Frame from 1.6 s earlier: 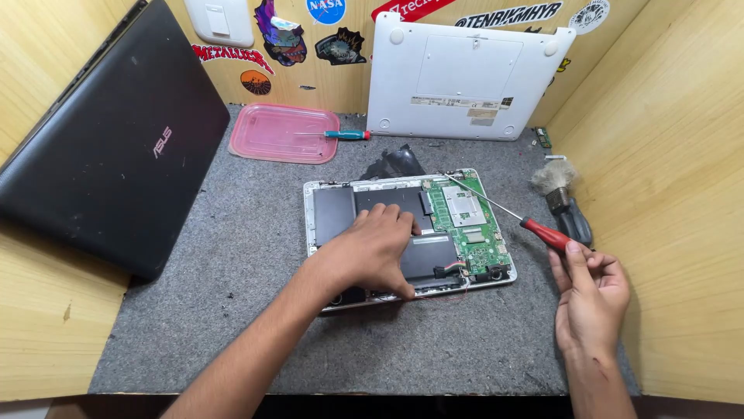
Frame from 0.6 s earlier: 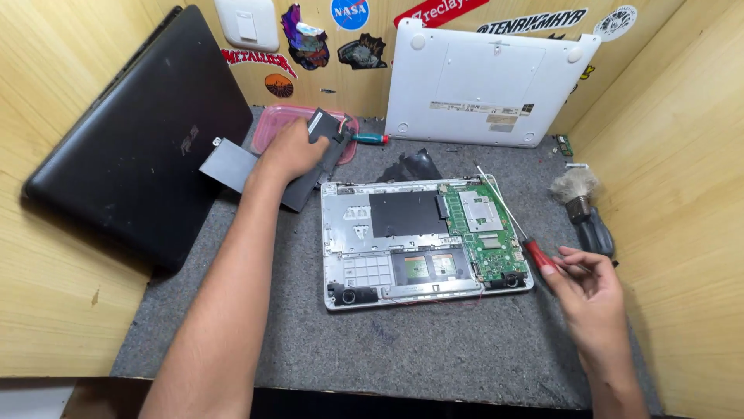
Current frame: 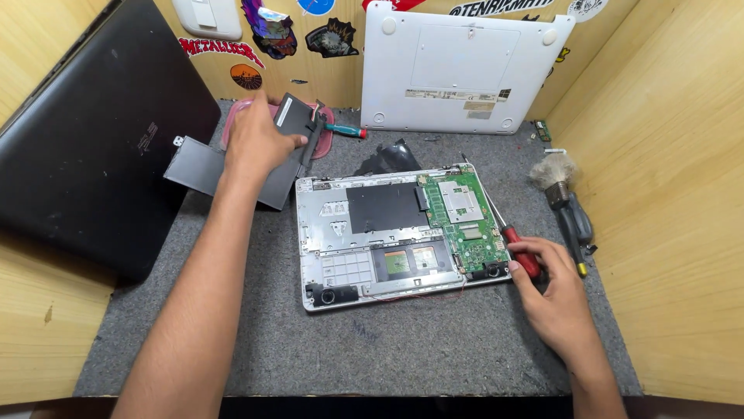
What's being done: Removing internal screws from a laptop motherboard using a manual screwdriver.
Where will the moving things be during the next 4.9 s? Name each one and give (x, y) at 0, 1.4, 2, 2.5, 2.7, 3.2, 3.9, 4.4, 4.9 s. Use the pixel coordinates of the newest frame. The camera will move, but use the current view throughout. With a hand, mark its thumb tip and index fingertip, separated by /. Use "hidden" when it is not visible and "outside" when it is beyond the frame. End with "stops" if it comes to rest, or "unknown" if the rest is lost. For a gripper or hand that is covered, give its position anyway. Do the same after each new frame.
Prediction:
black L-shaped laptop battery: (270, 175) (271, 156) stops
red-handled screwdriver: (509, 233) (574, 227) (619, 228) (601, 206) (625, 211) (573, 237) (554, 243) (545, 238) (547, 236)
opened white laptop with green motherboard: (402, 236) (399, 237) (373, 264) (372, 258) (373, 258) (380, 248) stops
left hand: (308, 142)/(275, 108) (453, 256)/(422, 181) (427, 291)/(415, 211) (426, 278)/(414, 208) (422, 288)/(416, 209) (431, 327)/(422, 244) (430, 319)/(420, 239) (431, 319)/(419, 244) (428, 316)/(421, 248)
right hand: (513, 265)/(509, 250) (598, 243)/(606, 230) (656, 183)/(665, 192) (578, 202)/(554, 211) (601, 205)/(553, 214) (540, 237)/(515, 268) (522, 244)/(503, 274) (512, 242)/(496, 272) (513, 242)/(498, 269)

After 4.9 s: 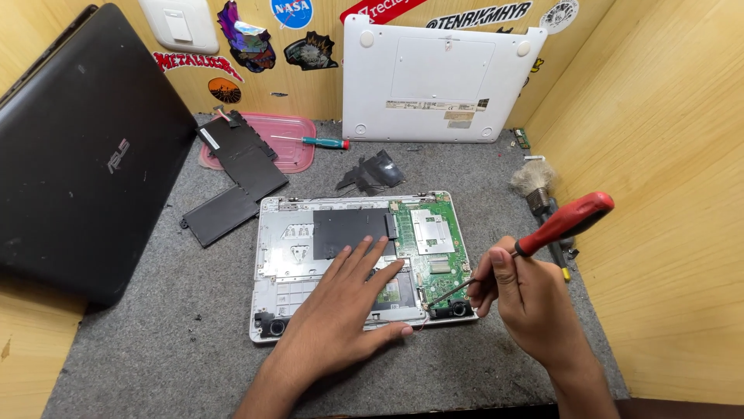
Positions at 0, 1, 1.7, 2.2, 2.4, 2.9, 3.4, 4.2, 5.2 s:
red-handled screwdriver: (525, 247) (522, 183) (512, 218) (505, 244) (493, 250) (461, 266) (464, 262) (469, 257) (495, 277)
left hand: (412, 332)/(403, 262) (529, 202)/(559, 149) (495, 221)/(493, 195) (500, 265)/(513, 265) (478, 269)/(479, 265) (478, 282)/(472, 250) (473, 288)/(477, 290) (466, 288)/(447, 281) (464, 300)/(470, 287)
right hand: (493, 254)/(480, 281) (457, 268)/(470, 297) (494, 166)/(529, 199) (525, 223)/(512, 242) (475, 258)/(498, 254) (471, 246)/(460, 240) (487, 234)/(494, 224) (466, 277)/(493, 239) (523, 232)/(533, 250)

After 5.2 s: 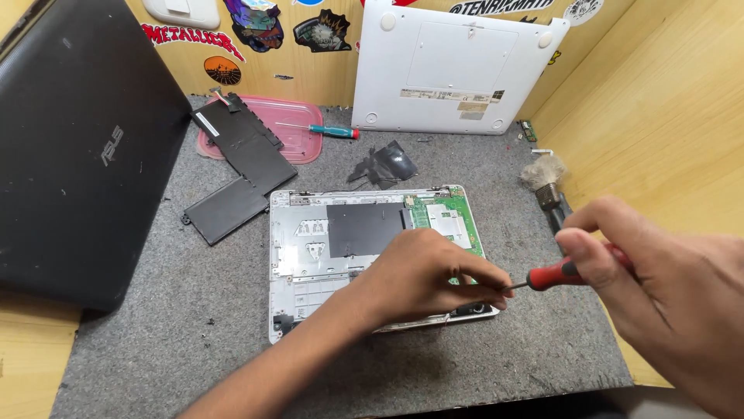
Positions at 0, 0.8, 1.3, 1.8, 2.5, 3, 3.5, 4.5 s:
red-handled screwdriver: (537, 279) (533, 273) (544, 286) (640, 244) (624, 261) hidden hidden (636, 262)
left hand: (501, 301)/(508, 288) (495, 300)/(499, 297) (498, 314)/(497, 303) (470, 310)/(478, 281) (487, 302)/(483, 298) (561, 310)/(563, 306) (475, 300)/(477, 244) (457, 346)/(472, 250)
right hand: (574, 237)/(577, 253) (584, 268)/(564, 232) (591, 290)/(570, 262) (727, 235)/(729, 192) (705, 261)/(720, 215) unknown

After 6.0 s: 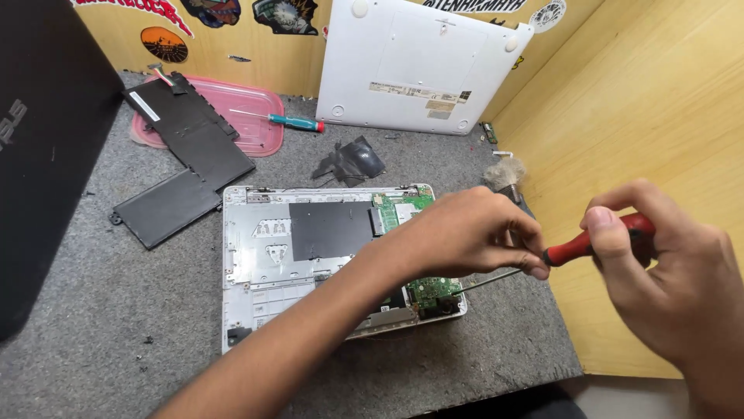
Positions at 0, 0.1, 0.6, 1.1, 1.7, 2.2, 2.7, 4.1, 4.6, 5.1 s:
red-handled screwdriver: (553, 256) (545, 254) (543, 257) (551, 261) (558, 275) (567, 254) (567, 270) hidden hidden hidden
left hand: (540, 268)/(540, 270) (539, 274)/(534, 265) (535, 281)/(540, 268) (524, 279)/(543, 276) (529, 289)/(535, 280) (520, 284)/(534, 277) (523, 302)/(506, 278) (479, 278)/(482, 265) (527, 299)/(554, 286) (453, 314)/(506, 255)
right hand: (592, 213)/(589, 233) (585, 217)/(582, 241) (582, 237)/(566, 256) (604, 234)/(551, 228) (601, 275)/(612, 238) (586, 235)/(605, 224) (618, 267)/(606, 250) unknown

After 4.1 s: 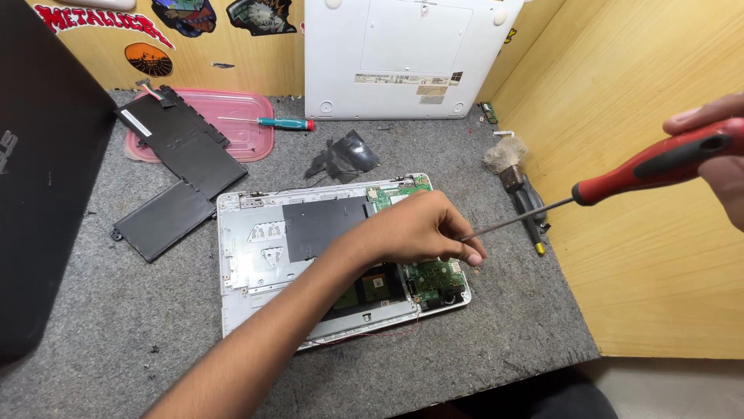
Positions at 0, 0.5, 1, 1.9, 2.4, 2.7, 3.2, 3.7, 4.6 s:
red-handled screwdriver: hidden hidden hidden (543, 187) (509, 187) (454, 175) (427, 177) stops
left hand: (479, 268)/(483, 254) (536, 285)/(563, 270) (458, 305)/(509, 242) (408, 289)/(414, 221) (384, 279)/(387, 205) (377, 265)/(382, 204) stops

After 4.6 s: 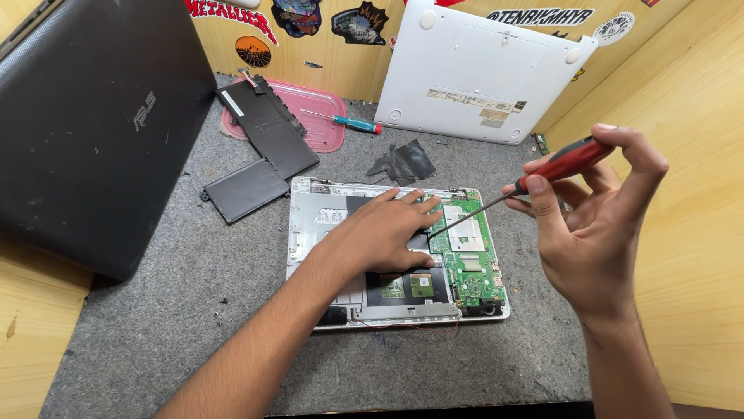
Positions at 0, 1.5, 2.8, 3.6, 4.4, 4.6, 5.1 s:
red-handled screwdriver: (523, 186) (528, 180) (495, 172) (512, 183) (493, 179) stops
left hand: (431, 265)/(441, 213) (431, 265)/(440, 215) (475, 205)/(481, 202) (488, 215)/(486, 212) (482, 212)/(475, 211) stops
right hand: (533, 178)/(595, 141) (535, 169)/(598, 130) (505, 121)/(519, 144) (550, 143)/(530, 164) (514, 117)/(536, 140) stops

